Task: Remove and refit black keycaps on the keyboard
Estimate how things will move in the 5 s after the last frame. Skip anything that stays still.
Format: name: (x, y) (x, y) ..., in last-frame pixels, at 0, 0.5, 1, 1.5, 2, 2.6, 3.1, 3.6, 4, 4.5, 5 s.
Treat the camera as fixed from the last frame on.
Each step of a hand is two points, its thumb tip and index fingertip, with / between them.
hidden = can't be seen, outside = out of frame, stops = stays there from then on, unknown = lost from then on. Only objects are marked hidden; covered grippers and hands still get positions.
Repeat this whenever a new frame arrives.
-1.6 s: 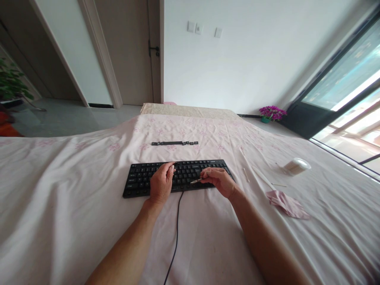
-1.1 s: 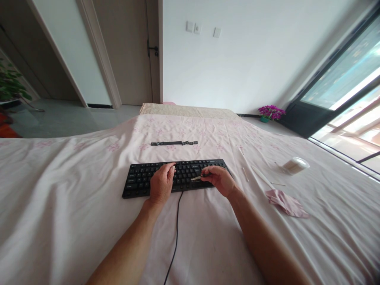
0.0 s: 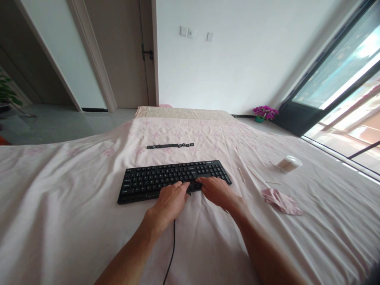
left hand: (186, 195)/(191, 187) (186, 186)/(190, 179) (186, 185)/(187, 173) (165, 181)/(168, 172) (138, 190)/(146, 185) (140, 192)/(149, 188) (179, 196)/(184, 185) (185, 196)/(189, 182) (184, 194)/(189, 183) (183, 193)/(189, 184) (171, 194)/(179, 184)
right hand: (205, 186)/(197, 183) (222, 175)/(218, 170) (193, 184)/(186, 178) (200, 179)/(197, 175) (196, 183)/(194, 180) (195, 183)/(192, 182) (194, 184)/(194, 185) (197, 185)/(195, 187) (195, 186)/(193, 186) (205, 186)/(193, 182) (203, 189)/(192, 184)

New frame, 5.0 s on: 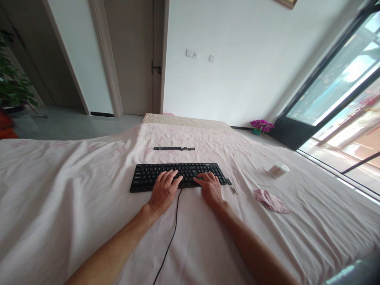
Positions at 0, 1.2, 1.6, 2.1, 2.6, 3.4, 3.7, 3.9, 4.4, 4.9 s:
small black keycap: (155, 149) (155, 149) (155, 149) (153, 147) (151, 154) hidden hidden hidden (136, 188) (135, 188)
left hand: (176, 184)/(183, 177) (132, 181)/(138, 170) (124, 173)/(129, 168) (124, 173)/(131, 170) (125, 174)/(131, 170) (124, 175)/(131, 171) stops
right hand: (202, 184)/(193, 179) (183, 163)/(175, 160) (156, 148)/(154, 148) (153, 146)/(153, 149) (151, 154)/(148, 153) (135, 188)/(131, 188) (134, 188)/(131, 189) (134, 189)/(129, 189) stops

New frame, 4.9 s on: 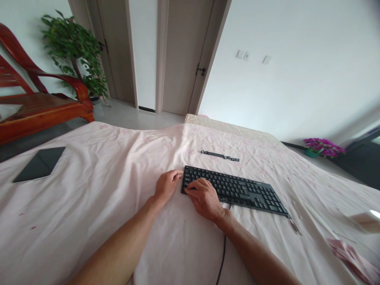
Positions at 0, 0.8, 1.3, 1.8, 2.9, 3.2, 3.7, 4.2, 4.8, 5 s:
small black keycap: (202, 152) (202, 152) (201, 151) (196, 178) (192, 190) stops
right hand: (190, 194)/(183, 194) (207, 153)/(203, 152) (203, 151)/(201, 153) (197, 178)/(195, 175) (193, 192)/(190, 190) stops

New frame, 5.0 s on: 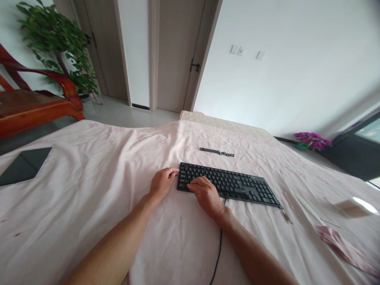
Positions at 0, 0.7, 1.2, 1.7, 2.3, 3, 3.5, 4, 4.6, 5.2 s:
small black keycap: (201, 149) (201, 149) (201, 149) (201, 149) (196, 156) (199, 176) (195, 186) (195, 188) (194, 189) hidden
left hand: (174, 173)/(179, 172) (174, 173)/(180, 171) (174, 173)/(180, 171) (175, 173)/(180, 171) (175, 173)/(180, 171) (175, 173)/(180, 172) (175, 174)/(179, 172) (174, 174)/(179, 172) (175, 174)/(179, 172) (192, 191)/(200, 189)
right hand: (191, 188)/(186, 188) (193, 193)/(186, 193) (218, 156)/(213, 154) (205, 148)/(201, 147) (197, 157)/(195, 156) (200, 176)/(197, 172) (197, 190)/(194, 190) (198, 190)/(193, 190) (201, 193)/(192, 192) (223, 157)/(217, 152)

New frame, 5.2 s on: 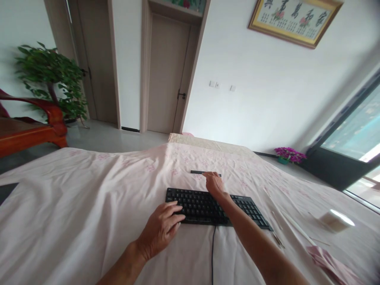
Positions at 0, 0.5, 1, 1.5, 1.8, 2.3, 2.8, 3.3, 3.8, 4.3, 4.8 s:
long black spacebar keycap: (199, 172) (199, 174) (195, 194) (200, 219) stops
left hand: (177, 221)/(185, 218) (178, 226)/(186, 218) (177, 216)/(183, 207) (192, 218)/(194, 213) (192, 219)/(193, 213) (190, 222)/(193, 217) stops
right hand: (209, 178)/(203, 174) (200, 173)/(197, 174) (197, 196)/(193, 191) (204, 214)/(197, 214) (214, 218)/(208, 213) (213, 223)/(209, 219) (213, 222)/(209, 219) (216, 223)/(209, 223) stops

